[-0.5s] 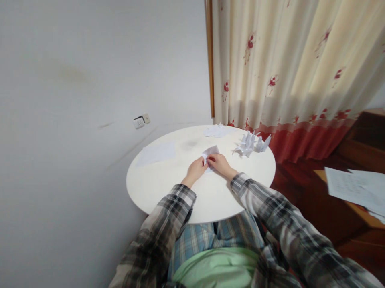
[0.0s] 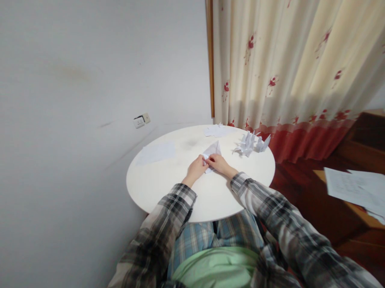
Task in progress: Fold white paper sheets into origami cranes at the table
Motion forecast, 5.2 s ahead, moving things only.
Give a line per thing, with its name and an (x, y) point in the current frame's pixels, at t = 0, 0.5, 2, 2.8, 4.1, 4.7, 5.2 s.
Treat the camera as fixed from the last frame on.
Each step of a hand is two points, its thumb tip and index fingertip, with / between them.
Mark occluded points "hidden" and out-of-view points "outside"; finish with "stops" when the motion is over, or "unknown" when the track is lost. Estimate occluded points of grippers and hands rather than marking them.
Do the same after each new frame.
left hand: (207, 164)/(205, 162) (205, 163)/(205, 155) (211, 168)/(212, 157) (208, 165)/(211, 157) (213, 167)/(213, 165) (215, 170)/(216, 166) (211, 167)/(212, 163)
right hand: (206, 160)/(209, 163) (206, 160)/(206, 159) (207, 162)/(208, 164) (211, 161)/(212, 162) (213, 160)/(214, 161) stops

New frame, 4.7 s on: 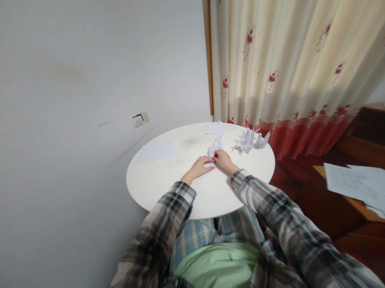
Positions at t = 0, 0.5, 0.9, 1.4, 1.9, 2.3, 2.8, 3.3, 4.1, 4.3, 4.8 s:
left hand: (214, 167)/(215, 163) (211, 164)/(212, 160) (209, 162)/(209, 160) (207, 164)/(206, 163) (204, 162)/(204, 162) (204, 162)/(203, 162) (203, 162)/(203, 163) (203, 163)/(203, 163) (209, 164)/(211, 163) (210, 164)/(211, 164) (214, 165)/(216, 165)

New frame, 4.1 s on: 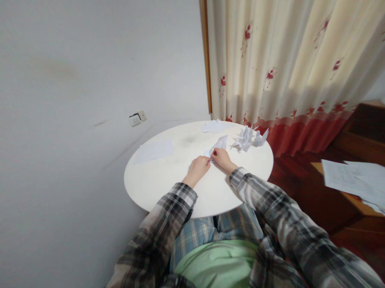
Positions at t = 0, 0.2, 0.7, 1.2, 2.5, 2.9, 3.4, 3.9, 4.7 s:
left hand: (208, 163)/(210, 162) (208, 162)/(210, 163) (212, 164)/(215, 164) (214, 166)/(217, 167) (209, 162)/(210, 163) stops

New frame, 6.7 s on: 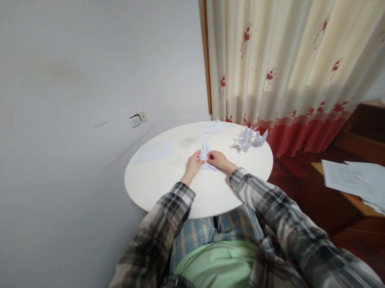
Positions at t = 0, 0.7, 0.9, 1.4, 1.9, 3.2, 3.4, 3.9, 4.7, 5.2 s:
left hand: (205, 162)/(202, 153) (204, 161)/(203, 153) (204, 161)/(203, 153) (204, 159)/(205, 155) (204, 160)/(205, 155) (203, 158)/(202, 161) stops

